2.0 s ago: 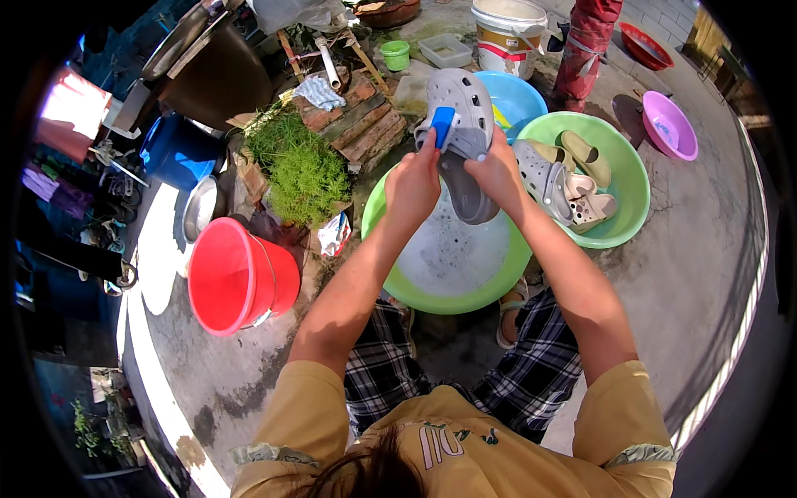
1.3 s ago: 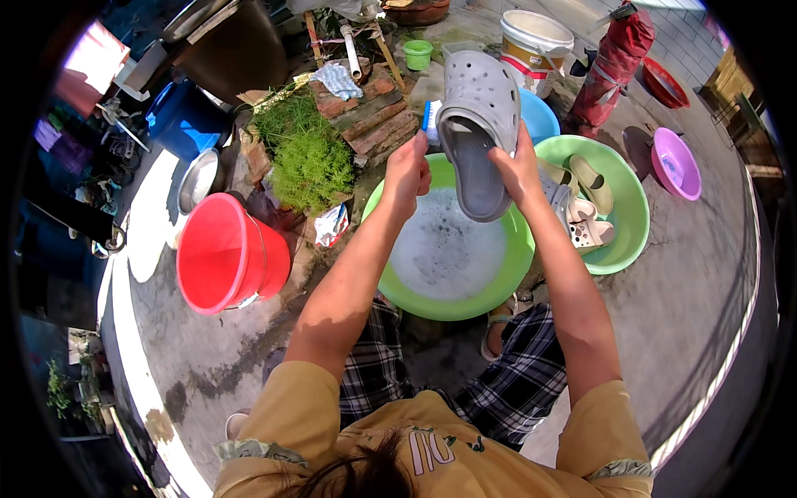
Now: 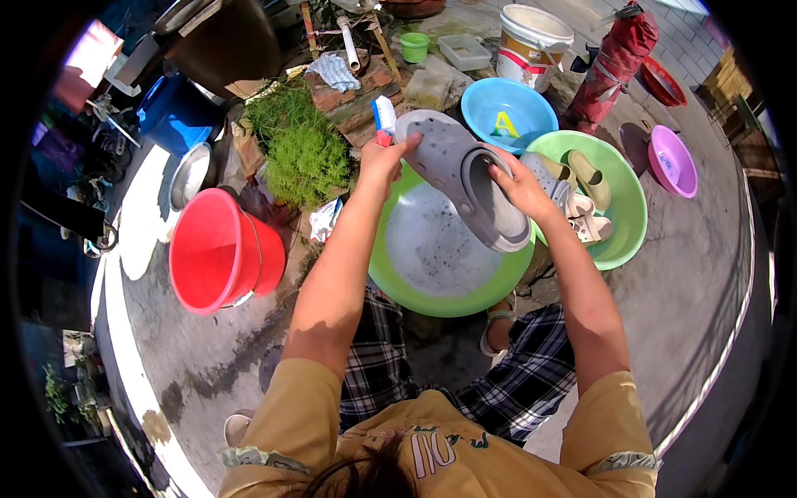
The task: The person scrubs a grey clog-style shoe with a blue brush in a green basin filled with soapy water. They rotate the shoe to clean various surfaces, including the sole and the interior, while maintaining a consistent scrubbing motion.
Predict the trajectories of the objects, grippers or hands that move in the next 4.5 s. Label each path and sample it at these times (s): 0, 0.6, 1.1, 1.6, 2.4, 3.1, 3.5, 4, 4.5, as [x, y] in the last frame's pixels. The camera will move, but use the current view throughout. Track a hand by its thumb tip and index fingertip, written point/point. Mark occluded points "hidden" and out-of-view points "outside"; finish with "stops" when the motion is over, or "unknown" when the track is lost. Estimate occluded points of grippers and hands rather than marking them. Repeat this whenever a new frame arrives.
grey clog shoe: [461, 176] [479, 151] [471, 153] [466, 153] [507, 150] [490, 154] [466, 158] [502, 153] [461, 164]
blue scrub brush with red handle: [382, 121] [411, 108] [494, 140] [482, 158] [514, 169] [513, 156] [511, 136] [501, 173] [494, 135]
left hand: [417, 137]/[399, 145] [425, 132]/[405, 121] [488, 171]/[488, 139] [475, 183]/[476, 156] [503, 200]/[509, 169] [507, 185]/[508, 155] [510, 168]/[506, 131] [494, 202]/[494, 173] [494, 165]/[491, 136]
right hand: [488, 170]/[483, 145] [517, 126]/[483, 127] [505, 133]/[484, 131] [498, 144]/[478, 139] [546, 135]/[524, 127] [535, 137]/[507, 132] [520, 139]/[494, 141] [560, 128]/[509, 127] [518, 138]/[471, 143]

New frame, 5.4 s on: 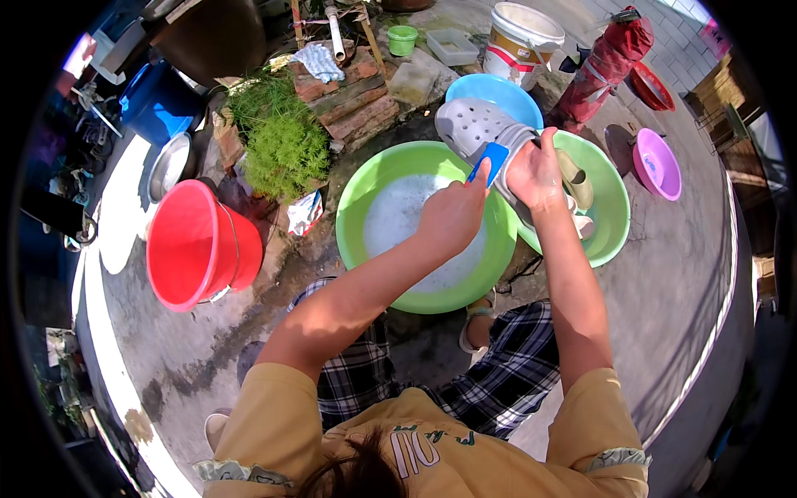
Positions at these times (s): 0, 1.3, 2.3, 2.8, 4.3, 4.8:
grey clog shoe: [489, 141] [495, 114] [461, 147] [473, 160] [498, 161] [492, 183]
blue scrub brush with red handle: [488, 166] [504, 144] [495, 131] [488, 137] [488, 145] [507, 157]
left hand: [480, 188]/[479, 156] [483, 173]/[500, 139] [484, 159]/[487, 130] [474, 163]/[478, 139] [467, 164]/[482, 138] [488, 177]/[509, 151]
right hand: [554, 120]/[498, 117] [579, 115]/[520, 99] [521, 130]/[485, 129] [527, 125]/[471, 130] [465, 195]/[447, 175] [449, 204]/[437, 182]

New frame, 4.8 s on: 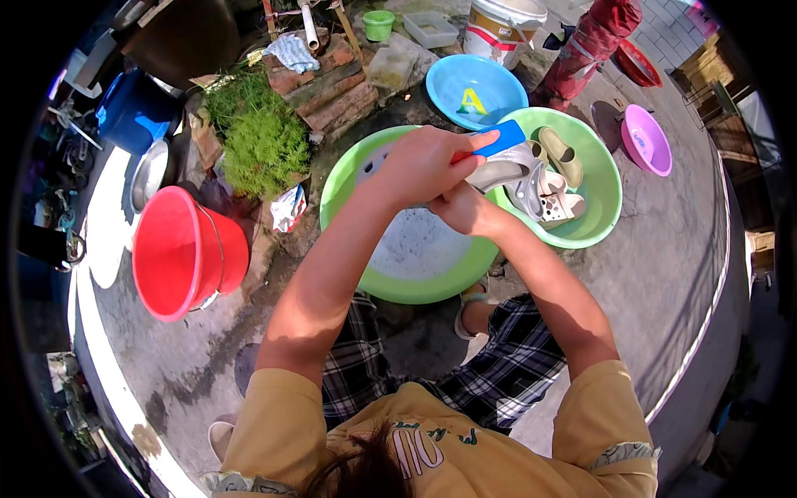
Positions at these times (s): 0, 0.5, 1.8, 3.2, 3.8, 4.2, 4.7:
grey clog shoe: [479, 168] [497, 106] [495, 144] [480, 130] [465, 114] [475, 127] [486, 105]
blue scrub brush with red handle: [494, 141] [439, 81] [500, 123] [470, 145] [486, 86] [482, 93] [480, 140]
left hand: [475, 163]/[496, 134] [424, 103]/[430, 79] [490, 157]/[497, 122] [460, 177]/[469, 142] [477, 118]/[481, 83] [459, 121]/[471, 92] [457, 170]/[475, 135]
right hand: [435, 193]/[420, 171] [466, 141]/[461, 116] [540, 98]/[496, 90] [536, 95]/[483, 86] [537, 89]/[459, 78] [535, 93]/[462, 84] [565, 96]/[470, 79]

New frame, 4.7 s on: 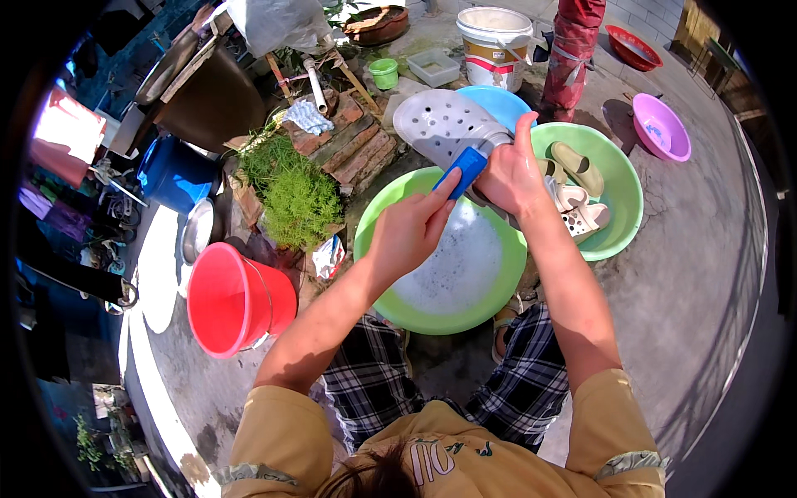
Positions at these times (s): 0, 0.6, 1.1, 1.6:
grey clog shoe: [463, 141] [419, 153] [447, 144] [494, 117]
blue scrub brush with red handle: [461, 174] [464, 111] [483, 130] [436, 171]
left hand: [446, 205]/[455, 172] [454, 148]/[459, 113] [456, 158]/[467, 133] [426, 203]/[428, 165]
right hand: [533, 112]/[446, 119] [491, 119]/[413, 137] [494, 121]/[426, 144] [585, 111]/[505, 92]

